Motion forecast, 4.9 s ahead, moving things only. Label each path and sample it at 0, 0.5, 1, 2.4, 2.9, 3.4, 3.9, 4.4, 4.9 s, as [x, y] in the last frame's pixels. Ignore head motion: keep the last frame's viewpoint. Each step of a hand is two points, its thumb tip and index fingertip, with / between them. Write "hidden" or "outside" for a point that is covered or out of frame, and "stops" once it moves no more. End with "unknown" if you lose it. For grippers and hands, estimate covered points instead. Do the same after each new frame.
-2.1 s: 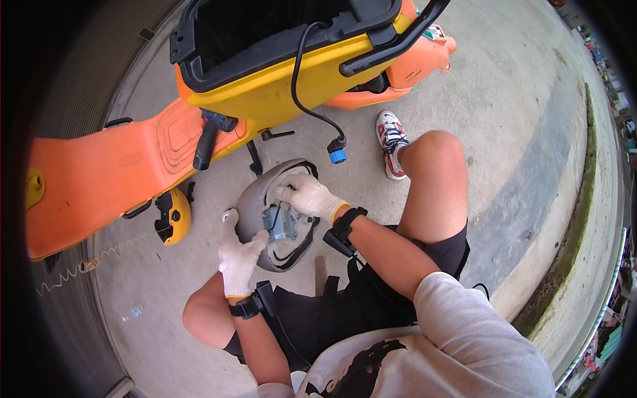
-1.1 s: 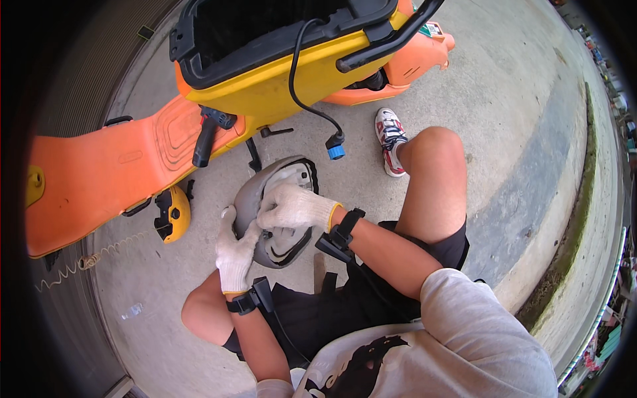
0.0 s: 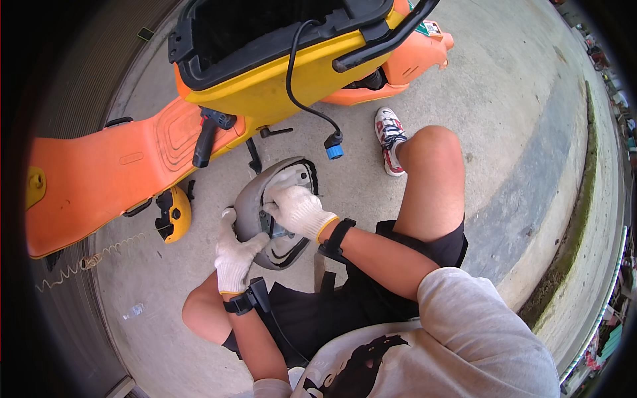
left hand: [262, 238]/[232, 214] [260, 234]/[231, 213] [262, 234]/[233, 214] [268, 233]/[232, 205] [274, 231]/[236, 207] [272, 230]/[236, 205] [268, 228]/[233, 204] [265, 226]/[232, 205] [263, 226]/[233, 205]
right hand: [268, 209]/[274, 203] [270, 206]/[271, 204] [267, 225]/[268, 218] [264, 222]/[272, 212] [266, 218]/[272, 209] [268, 218]/[275, 208] [270, 212]/[278, 206] [268, 200]/[274, 196] [269, 199]/[275, 195]

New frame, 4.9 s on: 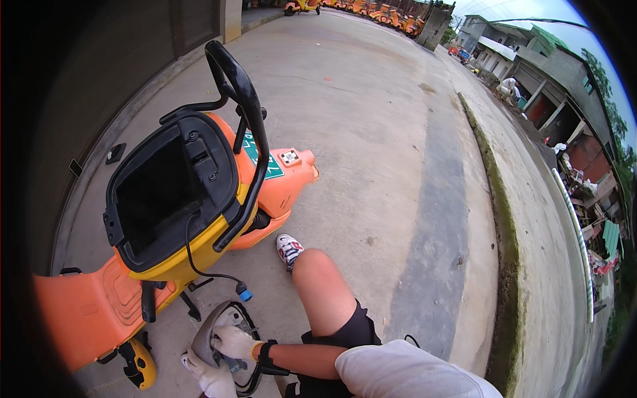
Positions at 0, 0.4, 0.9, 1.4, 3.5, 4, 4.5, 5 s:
left hand: [218, 363]/[187, 351] [218, 364]/[187, 351] [216, 367]/[185, 353] [218, 356]/[187, 353] [226, 355]/[193, 346] [226, 354]/[191, 344] [218, 354]/[188, 344] [210, 356]/[189, 348]

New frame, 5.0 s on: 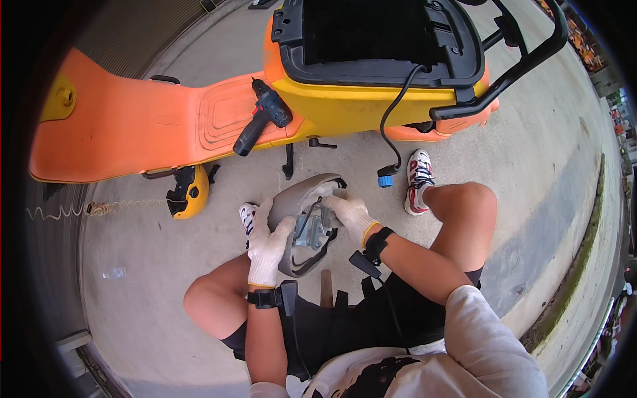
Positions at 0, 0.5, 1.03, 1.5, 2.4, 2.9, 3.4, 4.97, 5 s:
small black wrench: [307, 218] [304, 220] [312, 224] [325, 224] [336, 229] [322, 225] [305, 224] stops
left hand: [288, 220]/[267, 200] [285, 224]/[264, 205] [287, 222]/[264, 205] [284, 222]/[264, 202] [289, 232]/[267, 202] [291, 232]/[267, 200] [296, 232]/[270, 202] [291, 234]/[267, 204] [291, 234]/[267, 204]
right hand: [326, 199]/[329, 198] [307, 215]/[306, 209] [312, 196]/[314, 210] [325, 195]/[325, 210] [338, 200]/[333, 214] [328, 195]/[322, 214] [314, 209]/[319, 224] [319, 205]/[313, 217] [318, 203]/[312, 215]

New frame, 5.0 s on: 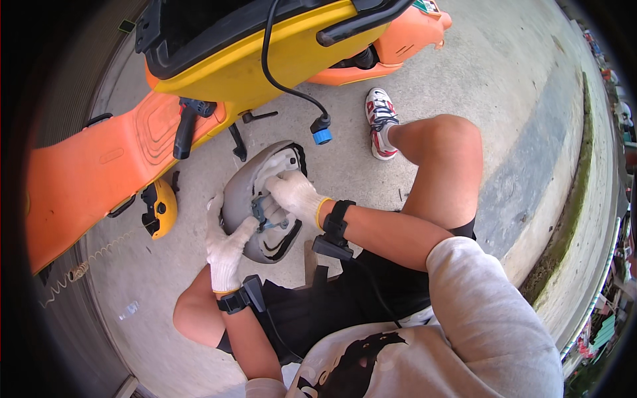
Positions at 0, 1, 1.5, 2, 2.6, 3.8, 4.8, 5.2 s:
grey scooter seat with metal hinge: [263, 201] [267, 200] [267, 200] [271, 191] [265, 196] stops
left hand: [250, 222]/[219, 197] [275, 221]/[237, 195] [261, 226]/[227, 198] [263, 221]/[227, 192] [251, 219]/[220, 191] [239, 224]/[218, 193] [244, 211]/[225, 192] [239, 215]/[222, 193]
right hand: [268, 180]/[268, 193] [282, 179]/[276, 189] [268, 184]/[271, 195] [268, 174]/[271, 189] [276, 208]/[274, 214] [284, 218]/[285, 212] [270, 209]/[270, 200] [268, 209]/[269, 195]

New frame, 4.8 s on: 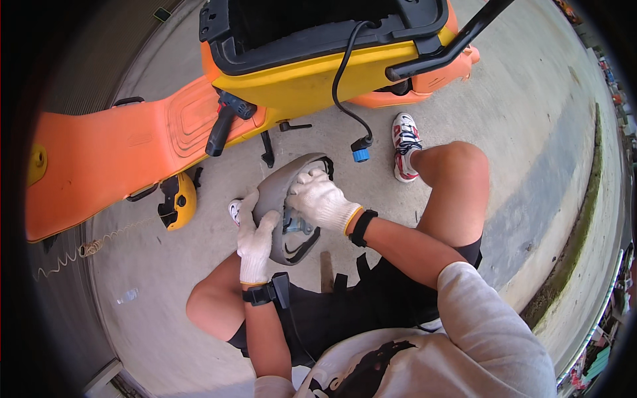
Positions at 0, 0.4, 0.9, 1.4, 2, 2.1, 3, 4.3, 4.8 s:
small black wrench: hidden hidden [286, 211] [288, 212] [293, 219] [293, 214] [293, 234] [282, 227] [283, 228]
right hand: [297, 216]/[298, 208] [294, 216]/[296, 202] [291, 216]/[296, 189] [291, 219]/[293, 197] [296, 229]/[295, 209] [299, 221]/[299, 201] [294, 244]/[290, 254] [277, 242]/[281, 269] [272, 240]/[274, 256]

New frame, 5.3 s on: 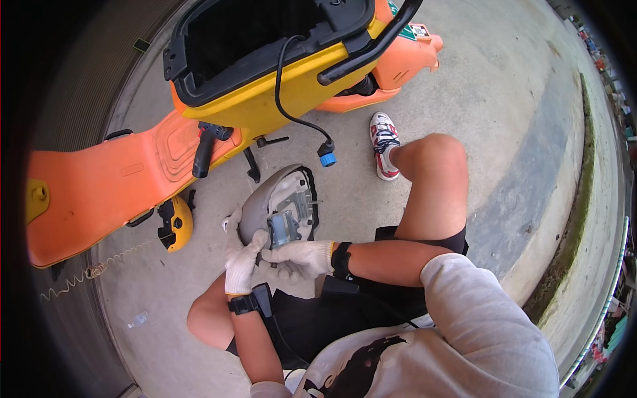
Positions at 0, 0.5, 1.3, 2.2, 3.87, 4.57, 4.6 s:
grey scooter seat with metal hinge: [280, 219] [280, 218] [281, 206] [285, 203] [287, 212] [274, 213] [273, 215]
left hand: [263, 235]/[242, 215] [268, 234]/[244, 214] [288, 211]/[261, 188] [293, 207]/[263, 184] [274, 225]/[248, 201] [265, 237]/[228, 208] [265, 238]/[227, 209]
right hand: [261, 253]/[264, 268] [271, 249]/[278, 263] [283, 222]/[284, 225] [298, 183]/[300, 189] [282, 206]/[284, 210] [280, 229]/[283, 236] [280, 229]/[283, 237]

